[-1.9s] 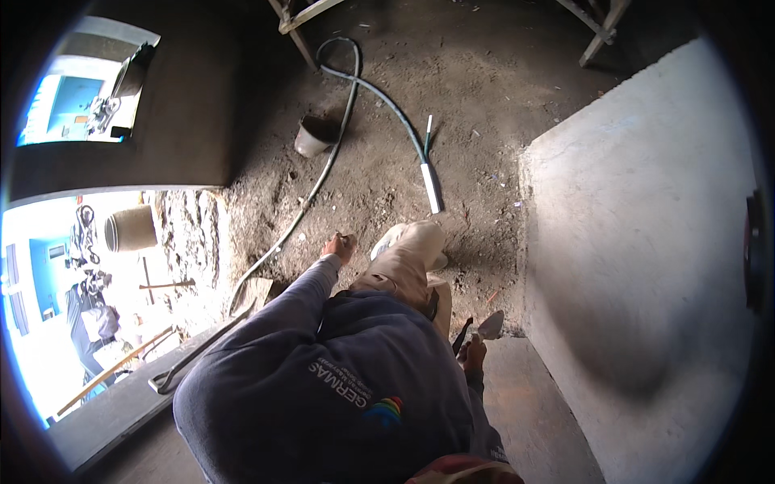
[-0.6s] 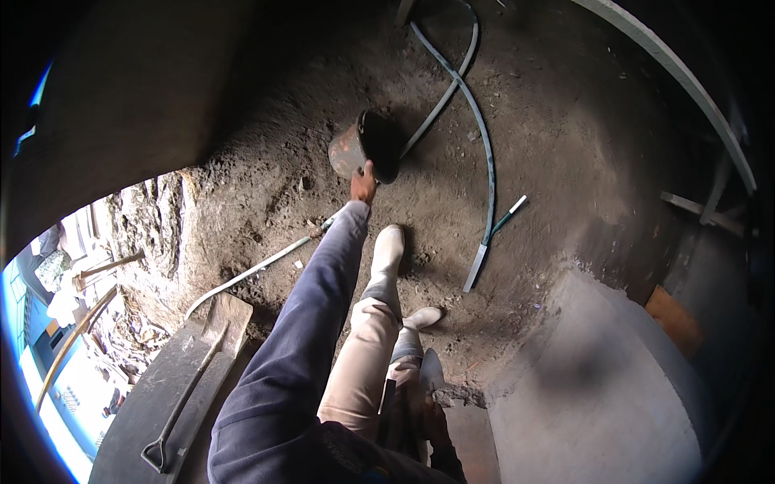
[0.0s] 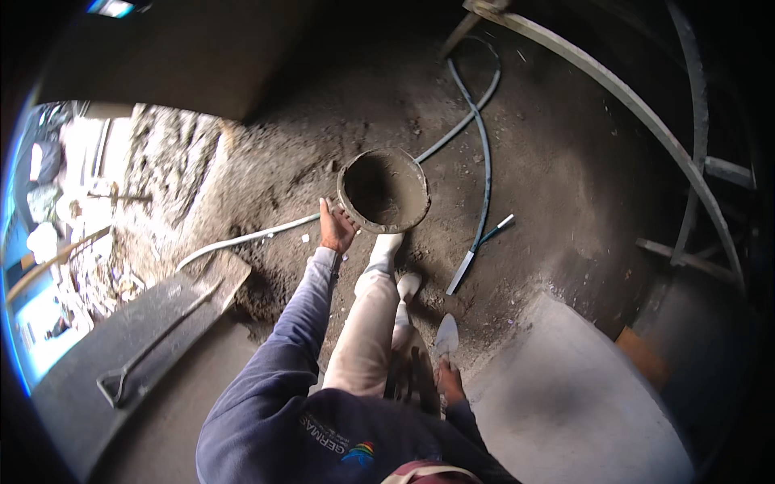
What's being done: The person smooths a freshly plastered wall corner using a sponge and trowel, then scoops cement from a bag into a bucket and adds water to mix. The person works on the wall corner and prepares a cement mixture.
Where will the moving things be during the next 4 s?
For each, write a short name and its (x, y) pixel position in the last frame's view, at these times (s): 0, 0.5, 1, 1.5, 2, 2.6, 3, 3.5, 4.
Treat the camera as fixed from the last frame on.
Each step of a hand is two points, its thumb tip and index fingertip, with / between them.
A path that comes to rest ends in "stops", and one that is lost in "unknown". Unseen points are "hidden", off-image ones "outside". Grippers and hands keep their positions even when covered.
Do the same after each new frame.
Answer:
cement-stained black bucket: (383, 191) (173, 342) (149, 342) (78, 251) hidden hidden hidden hidden hidden
steel trowel with wooden handle: (447, 338) (470, 285) (270, 140) (232, 90) (176, 88) (130, 92) (109, 96) (119, 8) hidden
left hand: (314, 196)/(343, 200) (217, 331)/(231, 305) (198, 352)/(211, 327) (130, 288)/(142, 267) (54, 219)/(63, 202) (44, 121)/(53, 110) unknown
right hand: (439, 358)/(436, 365) (463, 292)/(467, 296) (289, 171)/(301, 172) (232, 93)/(230, 101) (194, 81)/(192, 91) (125, 128)/(128, 137) (95, 115)/(98, 122) (111, 14)/(109, 23) unknown

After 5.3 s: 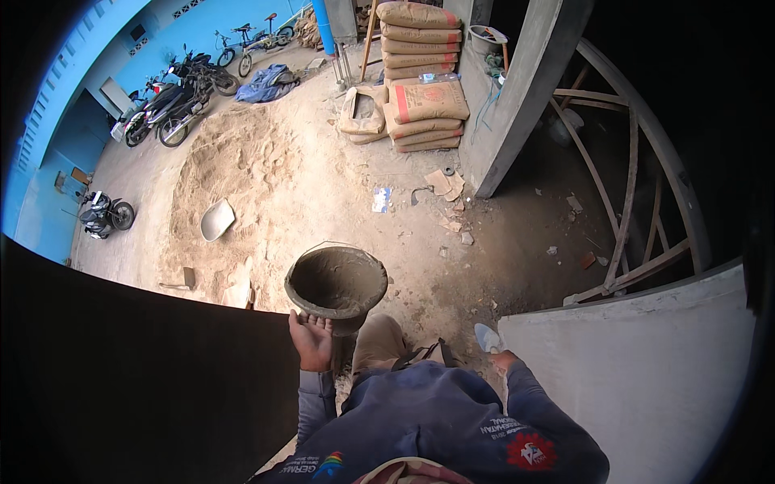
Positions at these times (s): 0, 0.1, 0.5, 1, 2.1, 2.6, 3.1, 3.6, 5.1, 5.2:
cement-stained black bucket: (337, 286) (329, 271) (343, 187) (346, 131) (369, 161) (367, 148) stops
steel trowel with wooden handle: (489, 340) (480, 286) (366, 117) (365, 75) (371, 144) (368, 133) (379, 123) (383, 124) (385, 93) (386, 97)
torn-open brown paper cement bag: (363, 113) (363, 113) (363, 113) (363, 113) (363, 113) (363, 112) (361, 107) (358, 110) (361, 94) (360, 96)
left hand: (290, 309)/(307, 304) (287, 293)/(304, 287) (298, 203)/(315, 195) (309, 127)/(325, 128) (327, 121)/(325, 126) (343, 131)/(342, 136) (336, 125)/(336, 129) (336, 130)/(335, 134) (338, 98)/(337, 101) (337, 101)/(336, 104)
right hand: (485, 357)/(490, 363) (476, 312)/(480, 317) (370, 142)/(371, 147) (357, 96)/(363, 98) (359, 149)/(366, 149) (355, 136)/(363, 132) (370, 131)/(377, 127) (370, 129)/(376, 129) (371, 100)/(377, 100) (372, 103)/(379, 104)

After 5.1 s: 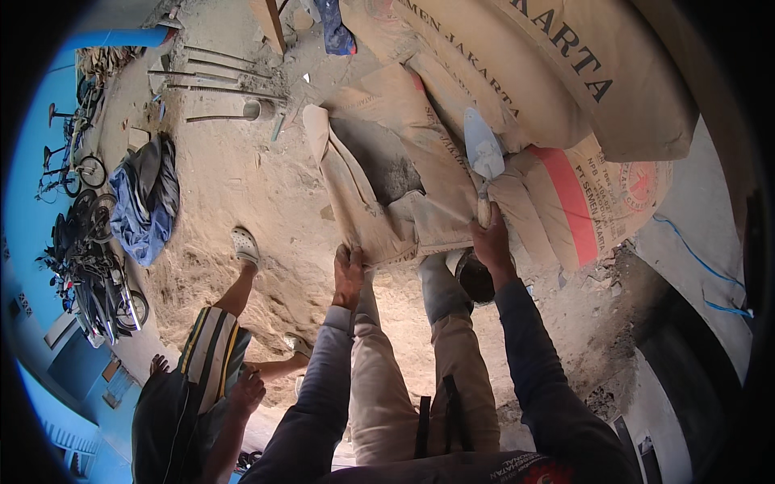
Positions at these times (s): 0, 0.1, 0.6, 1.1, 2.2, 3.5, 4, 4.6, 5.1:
steel trowel with wooden handle: (483, 154) (486, 160) (480, 175) (495, 167) (420, 175) (482, 287) (497, 284) (426, 172) (392, 161)
left hand: (358, 243)/(360, 248) (365, 252)/(367, 255) (406, 256)/(406, 254) (390, 258)/(392, 252) (367, 341)/(364, 323) (357, 348)/(351, 341) (358, 346)/(353, 340) stops
right hand: (474, 219)/(484, 203) (477, 223)/(489, 207) (477, 223)/(489, 208) (486, 217)/(494, 207) (412, 197)/(424, 199) (477, 305)/(473, 317) (485, 309)/(491, 310) (420, 186)/(431, 188) (400, 189)/(408, 188)

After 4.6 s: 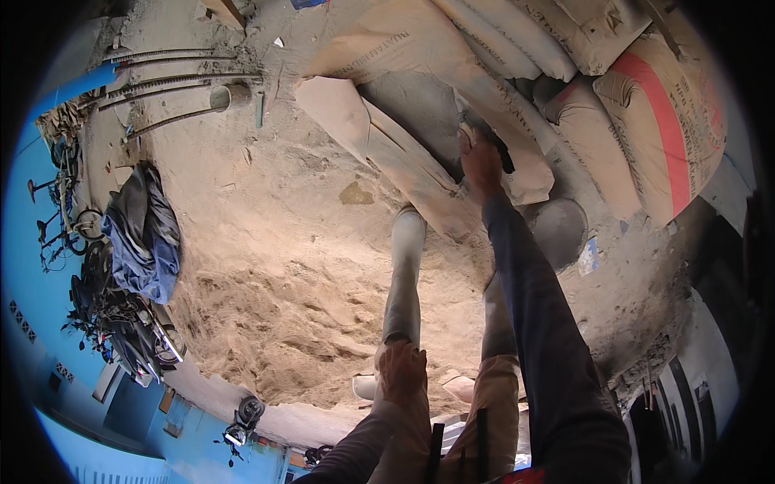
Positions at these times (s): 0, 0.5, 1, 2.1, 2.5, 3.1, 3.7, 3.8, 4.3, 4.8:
steel trowel with wooden handle: (463, 117) (416, 111) (531, 229) (475, 134) (411, 102) (524, 226) (568, 238) (535, 230) (438, 96) (414, 112)
right hand: (460, 137)/(473, 137) (437, 145)/(445, 143) (538, 278)/(539, 273) (478, 185)/(489, 175) (429, 144)/(436, 140) (531, 277)/(529, 274) (545, 287)/(555, 281) (527, 282)/(539, 273) (439, 130)/(450, 120) (445, 163)/(453, 151)

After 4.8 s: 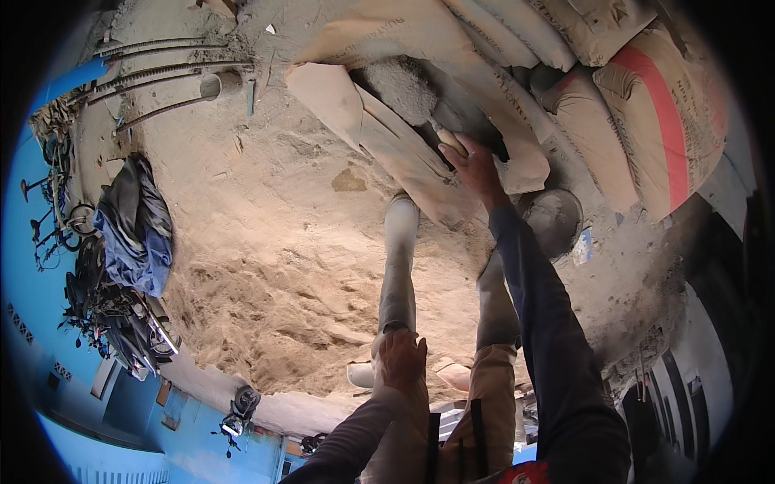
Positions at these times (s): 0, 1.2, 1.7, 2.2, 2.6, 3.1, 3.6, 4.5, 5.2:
steel trowel with wooden handle: (409, 97) (485, 151) (397, 89) (456, 152) (557, 240) (512, 198) (411, 122) (533, 229) (471, 139)
right hand: (441, 149)/(449, 136) (501, 226)/(514, 209) (415, 123)/(422, 107) (488, 212)/(495, 196) (552, 269)/(552, 268) (513, 262)/(526, 251) (426, 143)/(435, 127) (532, 274)/(533, 269) (484, 207)/(498, 189)

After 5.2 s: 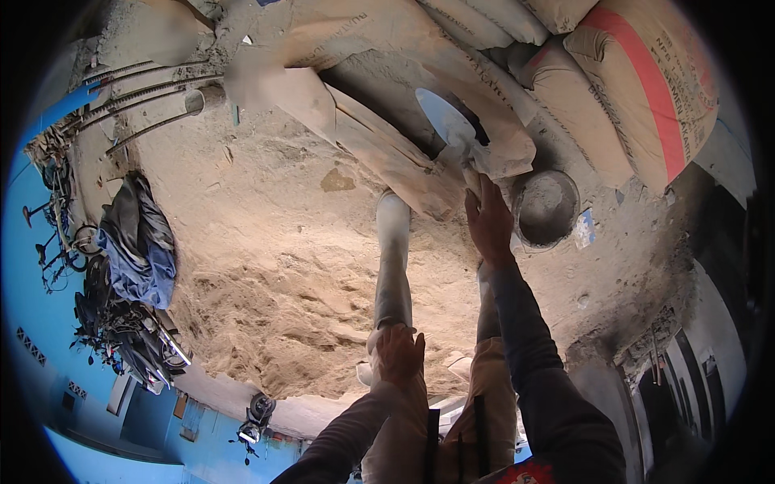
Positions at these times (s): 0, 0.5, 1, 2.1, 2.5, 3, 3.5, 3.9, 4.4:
steel trowel with wooden handle: (449, 125) (372, 89) (429, 130) (435, 109) (403, 129) (431, 119) (559, 224) (528, 190) (394, 67)
left hand: (422, 335)/(412, 329) (423, 335)/(413, 329) (420, 336)/(411, 330) (422, 336)/(412, 330) (420, 336)/(411, 330) (420, 335)/(411, 330) (425, 332)/(413, 328) (414, 314)/(404, 311) (294, 71)/(276, 94)
right hand: (470, 193)/(482, 174) (386, 107)/(396, 92) (466, 191)/(471, 176) (460, 155)/(469, 135) (416, 147)/(426, 132) (468, 176)/(471, 163) (544, 252)/(550, 244) (524, 253)/(537, 240) (418, 103)/(427, 86)

